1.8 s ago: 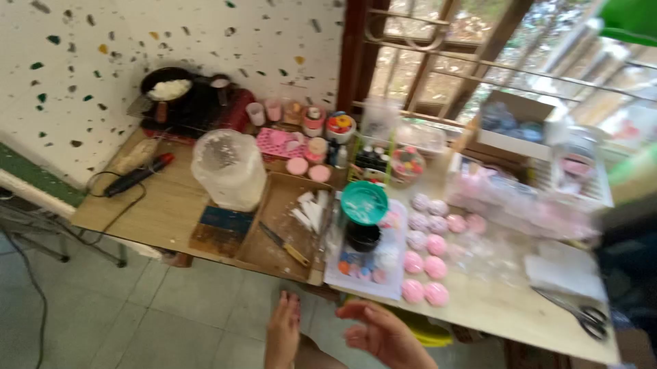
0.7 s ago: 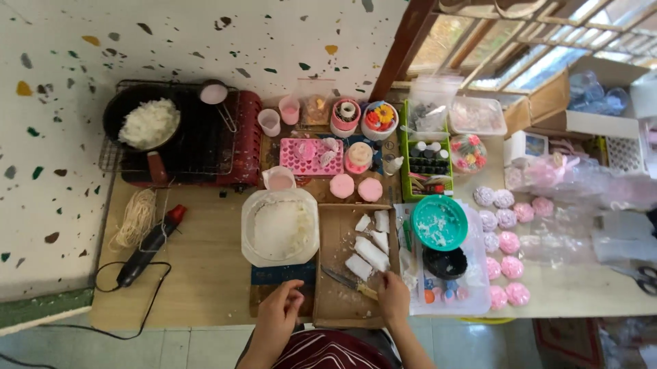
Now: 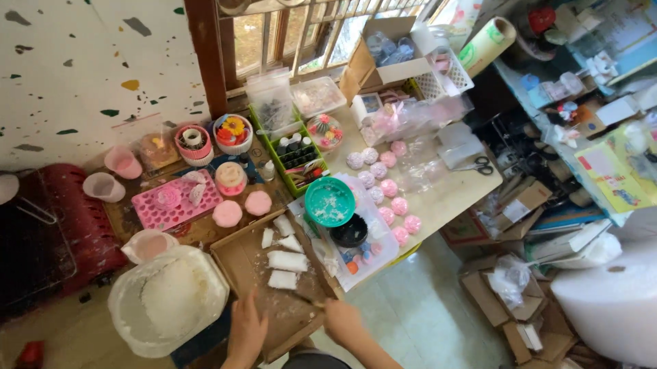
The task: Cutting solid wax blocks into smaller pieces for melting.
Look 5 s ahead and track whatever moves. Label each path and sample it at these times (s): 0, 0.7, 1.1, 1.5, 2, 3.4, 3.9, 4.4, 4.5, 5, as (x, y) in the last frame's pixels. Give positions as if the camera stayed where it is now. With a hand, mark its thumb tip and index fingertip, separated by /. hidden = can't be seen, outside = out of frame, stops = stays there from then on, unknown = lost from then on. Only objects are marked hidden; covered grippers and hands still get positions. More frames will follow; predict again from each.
knife with yellowish handle: (313, 302) (313, 280) (324, 275) (313, 281) (291, 266) (302, 275) (296, 271) (287, 269) stops
rectangular white wax block: (282, 279) (272, 263) (280, 267) (279, 266) (278, 270) (274, 273) stops
left hand: (267, 308)/(258, 286) (285, 283)/(288, 262) (285, 279)/(271, 252) (276, 280)/(264, 257) (271, 283)/(264, 261) (267, 282)/(260, 264) (268, 282)/(258, 265) (265, 281)/(255, 264) (265, 282)/(253, 264) (267, 285)/(249, 264)
right hand: (332, 315)/(329, 308) (324, 301)/(327, 300) (335, 297)/(340, 292) (325, 304)/(326, 300) (305, 289)/(308, 286) (307, 291)/(315, 288) (301, 287)/(311, 287) (298, 287)/(307, 289) stops

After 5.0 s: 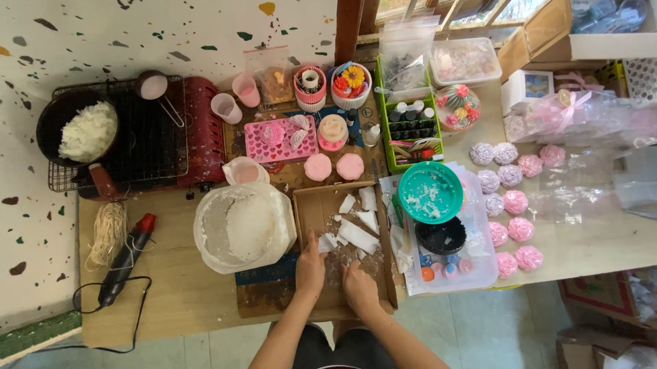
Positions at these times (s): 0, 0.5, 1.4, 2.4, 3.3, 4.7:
rectangular white wax block: (326, 243) (327, 242) (331, 247) (326, 249) (320, 257) (324, 252)
left hand: (319, 255)/(309, 229) (313, 226)/(311, 225) (321, 230)/(310, 223) (321, 234)/(309, 230) (318, 236)/(306, 234) (313, 238)/(313, 239)
right hand: (343, 268)/(354, 272) (343, 269)/(354, 272) (343, 267)/(355, 272) (343, 268)/(345, 279) (340, 269)/(343, 283) (350, 266)/(351, 283)

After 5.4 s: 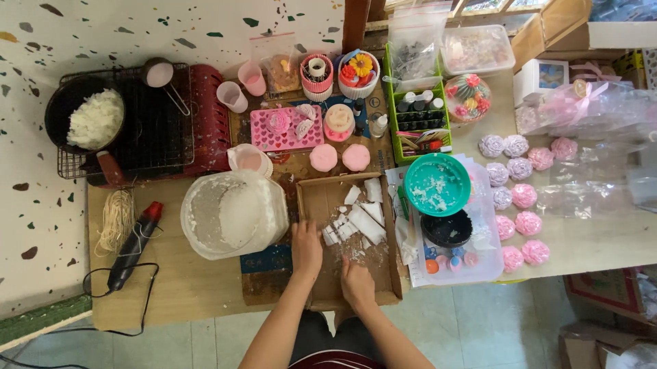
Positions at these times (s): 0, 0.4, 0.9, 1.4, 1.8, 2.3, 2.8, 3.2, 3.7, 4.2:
knife with yellowish handle: (343, 251) (343, 251) (340, 252) (338, 252) (349, 257) (355, 255) (352, 263) (351, 266) (359, 258) (350, 263)
left hand: (318, 236)/(314, 222) (324, 222)/(316, 216) (315, 213)/(317, 222) (318, 221)/(312, 222) (326, 229)/(312, 225) (315, 245)/(323, 219) (320, 248)/(323, 240) (321, 249)/(323, 227) (328, 249)/(324, 226) (319, 229)/(313, 215)
right hand: (345, 257)/(348, 271) (344, 257)/(347, 272) (344, 256)/(347, 274) (342, 255)/(347, 275) (351, 258)/(351, 275) (358, 259)/(361, 276) (356, 263)/(359, 277) (355, 267)/(363, 285) (361, 262)/(366, 278) (355, 266)/(361, 280)

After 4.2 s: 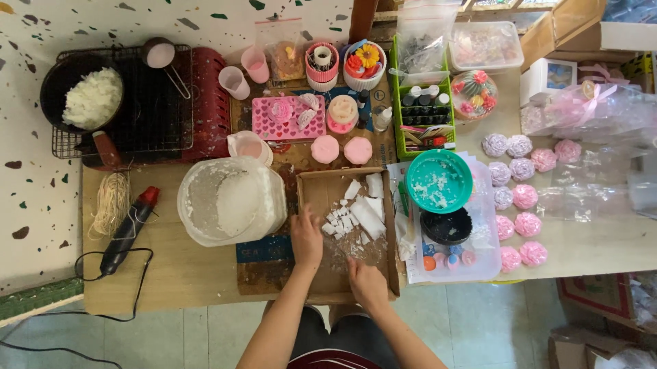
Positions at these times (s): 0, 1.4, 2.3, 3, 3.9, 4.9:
knife with yellowish handle: (347, 255) (338, 243) (362, 247) (359, 249) (358, 244) (351, 249)
left hand: (316, 220)/(312, 206) (323, 218)/(304, 193) (328, 233)/(322, 213) (339, 232)/(342, 213) (338, 223)/(334, 202) (332, 223)/(324, 202)
right hand: (352, 259)/(357, 273) (342, 246)/(349, 263) (364, 251)/(364, 267) (362, 254)/(359, 269) (360, 246)/(357, 258) (352, 253)/(352, 270)

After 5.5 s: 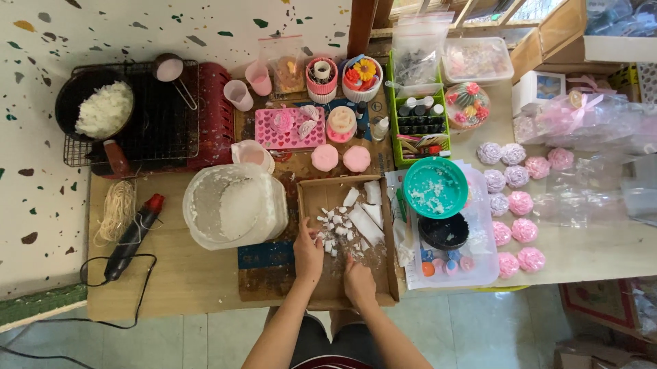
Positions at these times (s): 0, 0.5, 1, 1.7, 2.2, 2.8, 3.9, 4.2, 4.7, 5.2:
knife with yellowish handle: (347, 252) (358, 253) (348, 251) (370, 257) (353, 276) (361, 241) (355, 247) stops
small white wax piece: (351, 197) (351, 197) (351, 197) (351, 197) (351, 192) (335, 231) stops
left hand: (318, 238)/(306, 216) (322, 241)/(311, 217) (314, 241)/(307, 219) (342, 210)/(336, 186) (346, 198)/(355, 172) (333, 234)/(325, 220) (328, 239)/(329, 218) (328, 238)/(329, 218) (331, 236)/(328, 219) (332, 232)/(317, 223)
right hand: (349, 255)/(350, 273) (360, 255)/(358, 268) (351, 254)/(354, 273) (371, 260)/(373, 277) (352, 273)/(367, 287) (363, 244)/(364, 262) (358, 251)/(364, 269) stops

